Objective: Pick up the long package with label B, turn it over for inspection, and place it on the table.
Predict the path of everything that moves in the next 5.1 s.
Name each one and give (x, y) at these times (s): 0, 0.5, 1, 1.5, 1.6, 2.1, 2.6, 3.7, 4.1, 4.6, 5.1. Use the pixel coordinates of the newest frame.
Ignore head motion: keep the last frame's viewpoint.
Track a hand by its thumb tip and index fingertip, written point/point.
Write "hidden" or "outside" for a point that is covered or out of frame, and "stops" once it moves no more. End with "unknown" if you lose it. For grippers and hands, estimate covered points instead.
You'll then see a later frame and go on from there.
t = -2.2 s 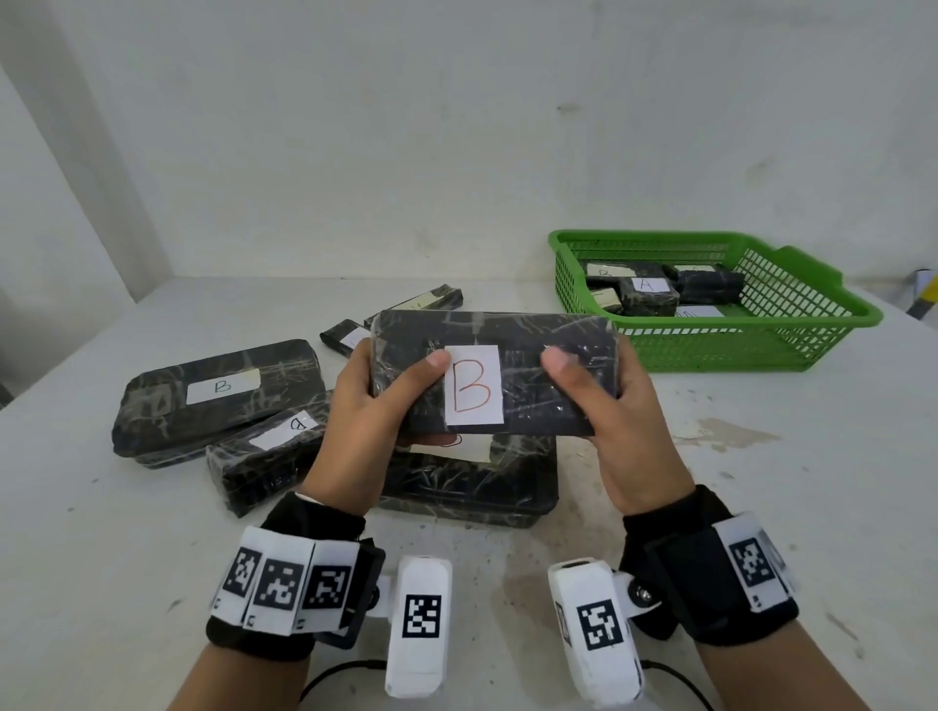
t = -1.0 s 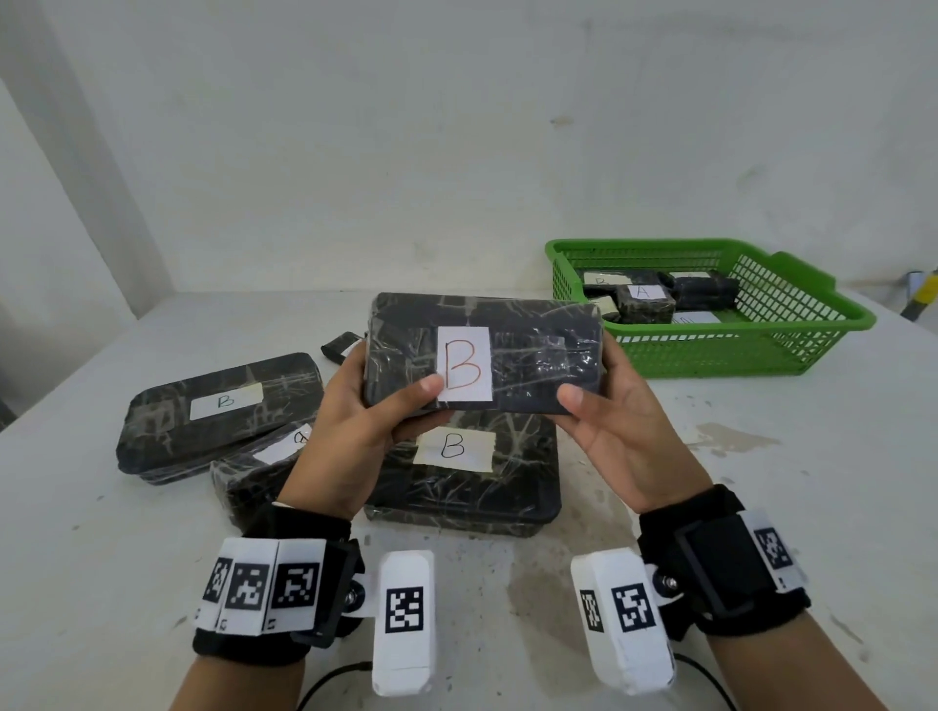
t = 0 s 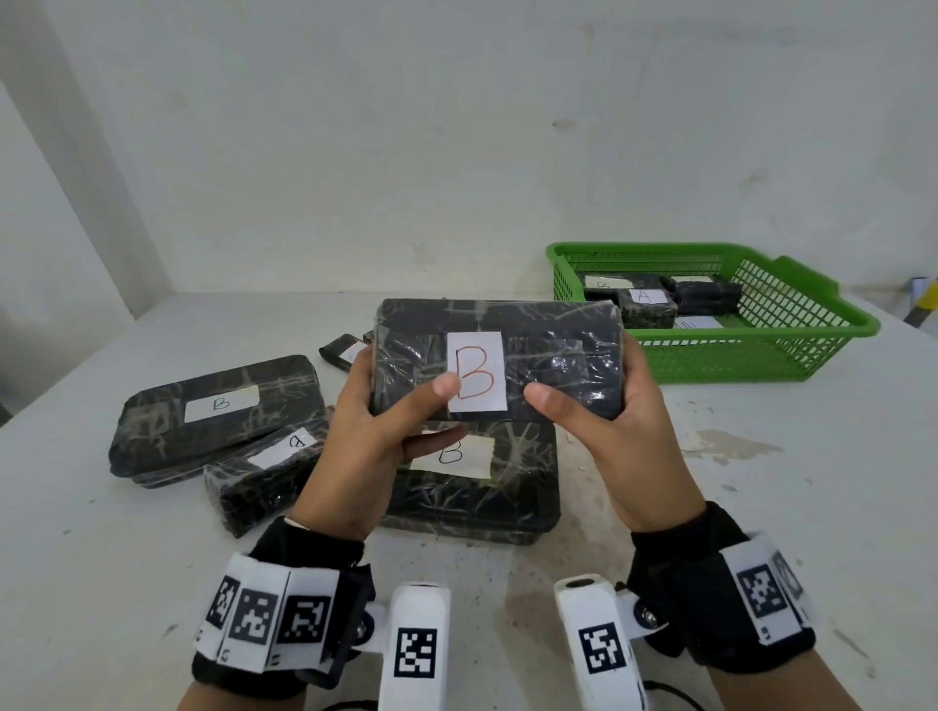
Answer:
long black package with red B label: (498, 359) (497, 371) (483, 360) (488, 373) (484, 373) (498, 380) (495, 388) (496, 398) (504, 395) (499, 401) (502, 379)
left hand: (466, 386)/(424, 335) (436, 375)/(424, 341) (399, 355)/(411, 337) (368, 324)/(403, 327) (373, 327)/(410, 333) (372, 348)/(412, 360) (413, 363)/(414, 374) (453, 380)/(411, 374) (470, 386)/(419, 378) (462, 390)/(411, 373) (442, 367)/(392, 322)
right hand: (535, 396)/(572, 321) (551, 389)/(573, 329) (555, 368)/(584, 292) (558, 368)/(563, 321) (554, 370)/(557, 321) (636, 340)/(554, 329) (627, 347)/(562, 359) (539, 378)/(556, 368) (543, 382)/(567, 366) (542, 385)/(560, 375) (554, 384)/(583, 356)

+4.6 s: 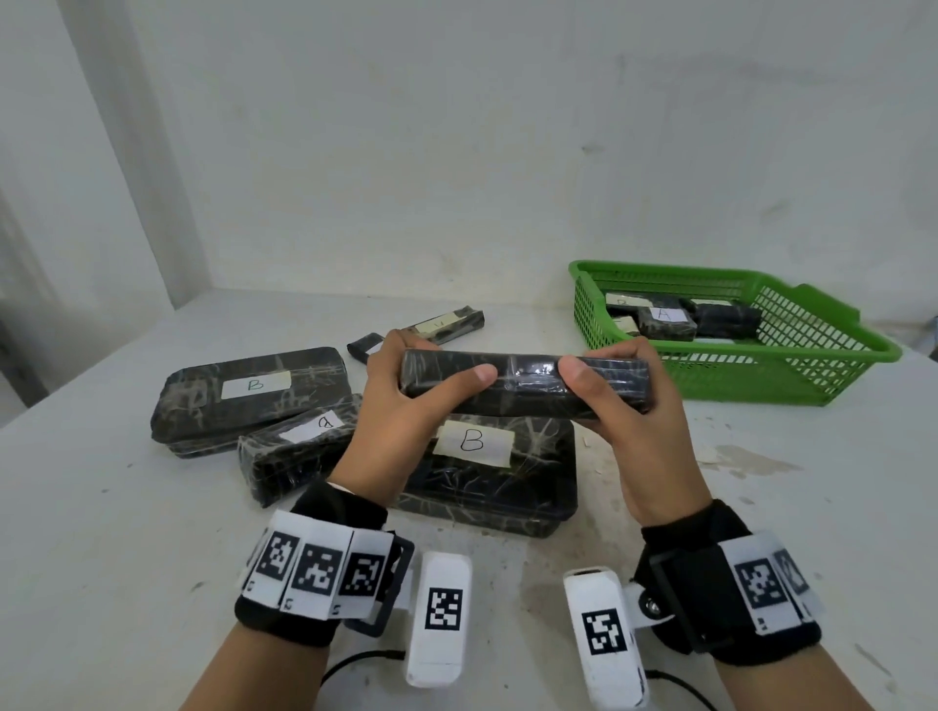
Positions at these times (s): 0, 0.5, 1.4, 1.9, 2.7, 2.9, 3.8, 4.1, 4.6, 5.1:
long black package with red B label: (526, 384) (532, 359) (523, 372) (518, 368) (521, 379) (524, 390) (528, 405) (521, 403) (512, 385) (509, 355)
left hand: (493, 368)/(443, 355) (479, 341)/(430, 304) (501, 357)/(449, 321) (439, 350)/(439, 308) (415, 317)/(466, 333) (439, 329)/(476, 348) (480, 353)/(483, 363) (473, 359)/(468, 361) (472, 375)/(462, 364) (449, 363)/(450, 349)
right hand: (569, 369)/(585, 366) (582, 365)/(610, 344) (586, 346)/(590, 347) (600, 360)/(603, 314) (607, 341)/(569, 361) (602, 343)/(568, 363) (579, 356)/(559, 377) (556, 369)/(554, 369) (556, 404)/(566, 362) (569, 410)/(570, 345)

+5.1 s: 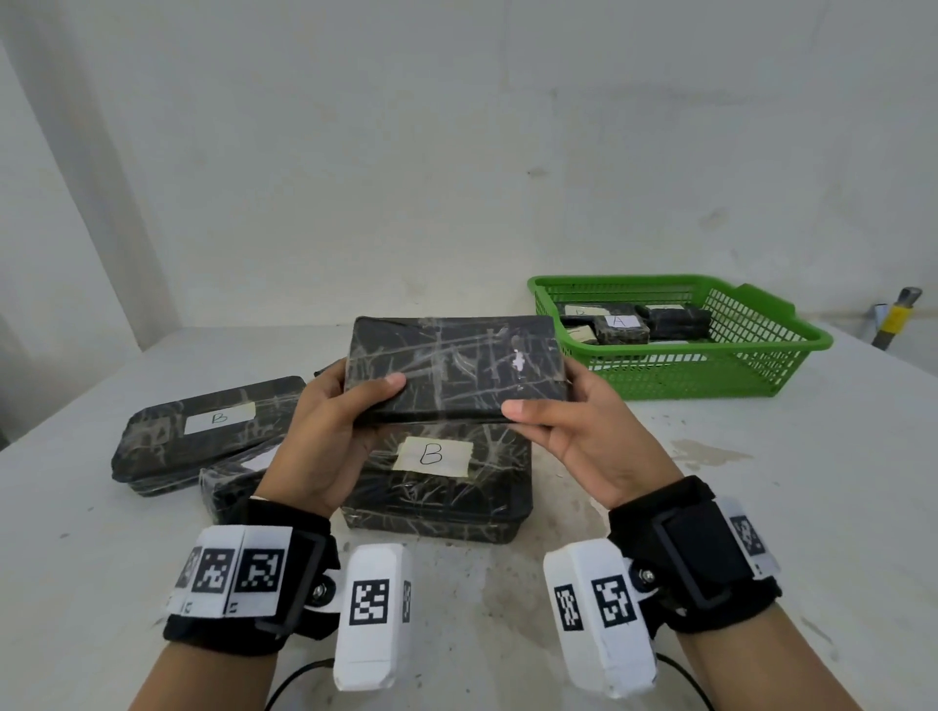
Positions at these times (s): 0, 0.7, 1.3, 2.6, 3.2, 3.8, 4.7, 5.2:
long black package with red B label: (456, 368) (472, 379) (469, 380) (467, 386) (463, 375) (462, 380) (471, 381) (447, 343)
left hand: (397, 379)/(400, 366) (416, 383)/(408, 360) (369, 334)/(391, 357) (442, 376)/(377, 337) (426, 366)/(367, 349) (448, 378)/(354, 335) (460, 395)/(390, 340) (402, 348)/(415, 355)
right hand: (513, 414)/(517, 355) (546, 344)/(532, 340) (569, 331)/(528, 346) (503, 375)/(532, 363) (550, 350)/(535, 337) (501, 376)/(525, 354) (531, 356)/(540, 356) (583, 337)/(505, 329)

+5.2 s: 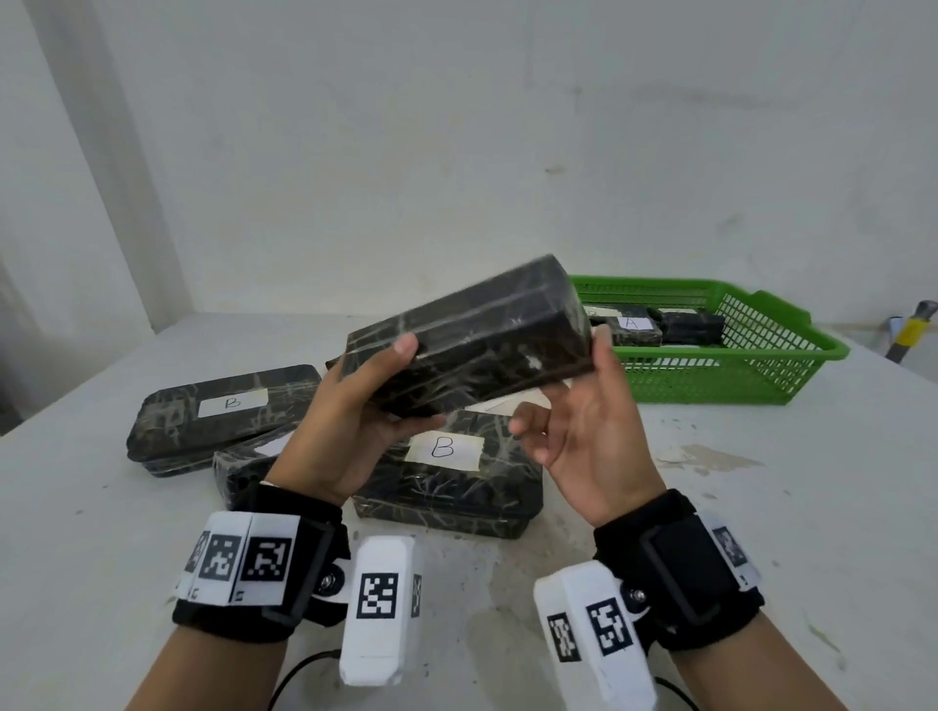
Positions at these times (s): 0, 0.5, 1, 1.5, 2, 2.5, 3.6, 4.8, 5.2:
long black package with red B label: (466, 337) (510, 360) (486, 372) (482, 380) (487, 372) (493, 366) (489, 320) (490, 368) (485, 379)
left hand: (424, 340)/(432, 349) (451, 355)/(434, 294) (459, 373)/(452, 333) (446, 375)/(446, 353) (459, 383)/(451, 344) (451, 388)/(448, 323) (465, 396)/(442, 324) (455, 373)/(456, 325) (432, 360)/(453, 345)
right hand: (603, 337)/(523, 326) (522, 372)/(526, 329) (542, 353)/(512, 337) (520, 363)/(498, 348) (504, 382)/(504, 349) (526, 372)/(512, 328) (512, 385)/(538, 323) (549, 349)/(514, 338) (531, 347)/(514, 354)

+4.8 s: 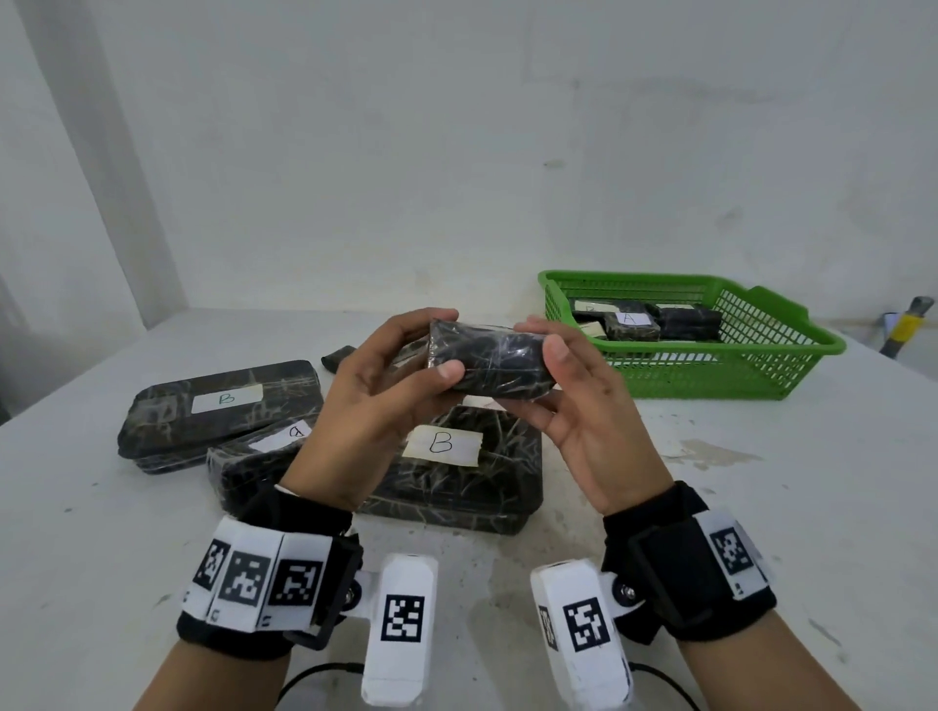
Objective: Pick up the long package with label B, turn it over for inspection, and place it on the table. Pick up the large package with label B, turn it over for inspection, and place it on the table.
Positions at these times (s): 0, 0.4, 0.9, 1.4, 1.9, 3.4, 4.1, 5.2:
long black package with red B label: (491, 361) (485, 372) (492, 380) (489, 373) (481, 364) (645, 417) (650, 416) (661, 405)
large black package with yellow-taped B label: (448, 466) (448, 466) (448, 466) (448, 466) (448, 466) (448, 466) (448, 466) (480, 407)
left hand: (456, 365)/(456, 318) (432, 353)/(453, 338) (459, 369)/(459, 344) (470, 377)/(460, 336) (472, 379)/(447, 333) (387, 352)/(415, 355) (377, 350)/(403, 345) (382, 344)/(372, 331)
right hand: (551, 341)/(515, 330) (532, 339)/(514, 347) (516, 355)/(517, 362) (498, 377)/(510, 359) (493, 396)/(510, 329) (688, 390)/(702, 410) (678, 399)/(710, 385) (546, 401)/(560, 415)

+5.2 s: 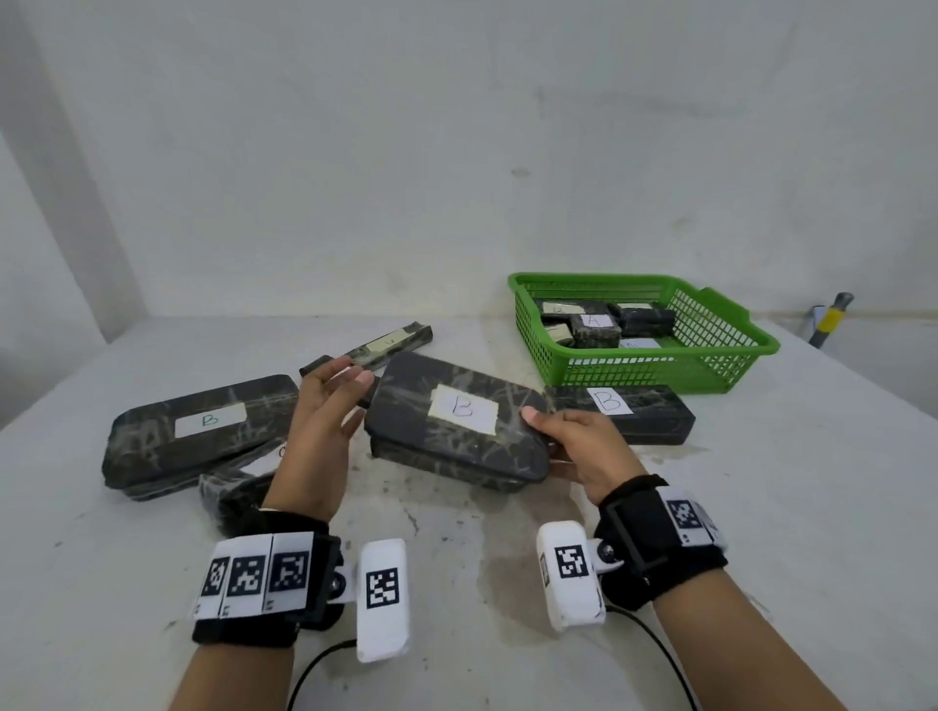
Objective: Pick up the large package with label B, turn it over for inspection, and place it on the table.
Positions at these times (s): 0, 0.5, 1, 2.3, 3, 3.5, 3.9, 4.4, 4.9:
large black package with yellow-taped B label: (460, 419) (449, 382) (462, 397) (467, 447) (464, 440) (457, 421) (458, 401) (463, 416) (466, 426)
left hand: (368, 368)/(355, 353) (377, 385)/(385, 362) (397, 392)/(411, 378) (430, 405)/(431, 411) (437, 433)/(425, 414) (419, 429)/(427, 414) (415, 432)/(413, 406) (411, 396)/(422, 391) (406, 376)/(427, 377)
right hand: (520, 411)/(534, 423) (514, 395)/(519, 363) (512, 400)/(521, 362) (528, 374)/(503, 390) (497, 427)/(496, 409) (496, 446)/(492, 411) (501, 437)/(498, 398) (507, 422)/(504, 385) (514, 403)/(508, 382)

